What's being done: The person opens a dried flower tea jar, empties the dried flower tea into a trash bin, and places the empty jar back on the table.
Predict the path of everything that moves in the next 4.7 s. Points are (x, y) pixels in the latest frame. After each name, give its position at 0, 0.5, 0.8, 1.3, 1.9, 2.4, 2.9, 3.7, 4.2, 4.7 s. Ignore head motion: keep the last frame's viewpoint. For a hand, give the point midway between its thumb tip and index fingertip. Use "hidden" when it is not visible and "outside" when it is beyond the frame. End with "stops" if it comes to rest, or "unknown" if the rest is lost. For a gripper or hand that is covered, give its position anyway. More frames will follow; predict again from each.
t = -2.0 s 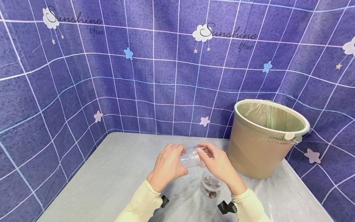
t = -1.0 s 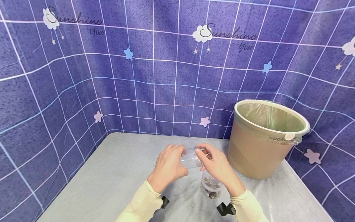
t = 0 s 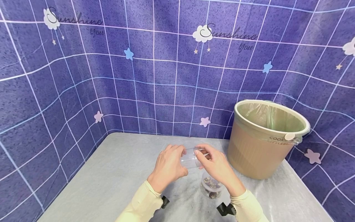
right hand: (191, 150) (191, 151) (191, 151) (190, 151) (190, 152) (190, 153) (191, 154) stops

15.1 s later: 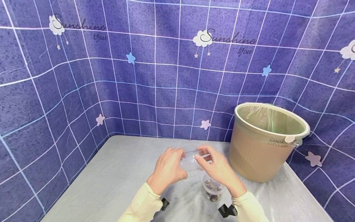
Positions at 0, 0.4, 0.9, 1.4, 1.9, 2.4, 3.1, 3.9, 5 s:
clear plastic tea jar: (188, 161) (188, 161) (188, 161) (188, 161) (188, 161) (187, 161) (185, 157) (172, 146) (162, 140)
clear round jar lid: (200, 160) (200, 160) (199, 160) (199, 159) (199, 159) (199, 159) (200, 156) (196, 161) (183, 177)
left hand: (179, 167) (179, 167) (180, 167) (179, 167) (179, 167) (179, 167) (176, 163) (167, 155) (157, 148)
right hand: (192, 154) (192, 154) (192, 155) (192, 155) (192, 156) (194, 156) (195, 155) (190, 159) (175, 175)

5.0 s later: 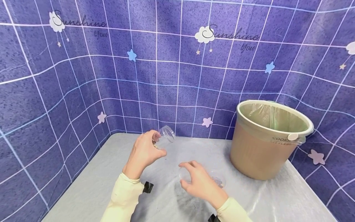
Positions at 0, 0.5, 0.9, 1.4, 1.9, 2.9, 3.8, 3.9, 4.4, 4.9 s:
clear plastic tea jar: (164, 138) (164, 138) (164, 138) (164, 138) (164, 138) (164, 138) (164, 135) (164, 135) (170, 133) (176, 129)
clear round jar lid: (185, 175) (181, 183) (181, 188) (180, 189) (180, 189) (180, 189) (184, 189) stops
left hand: (159, 146) (159, 145) (158, 145) (158, 145) (158, 145) (158, 145) (158, 143) (158, 143) (163, 140) (169, 136)
right hand: (176, 173) (173, 181) (172, 186) (173, 189) (173, 190) (172, 190) (179, 167) (182, 164) (198, 150) (226, 139)

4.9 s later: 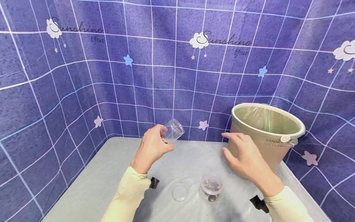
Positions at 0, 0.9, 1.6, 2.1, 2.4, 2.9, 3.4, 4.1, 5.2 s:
clear plastic tea jar: (172, 132) (193, 120) (209, 114) (218, 110) (223, 106) (236, 102) (246, 100) (253, 101) (256, 103)
left hand: (165, 138) (185, 128) (200, 121) (207, 116) (213, 112) (225, 107) (232, 105) (238, 103) (243, 96)
right hand: (220, 141) (275, 132) (276, 136) stops

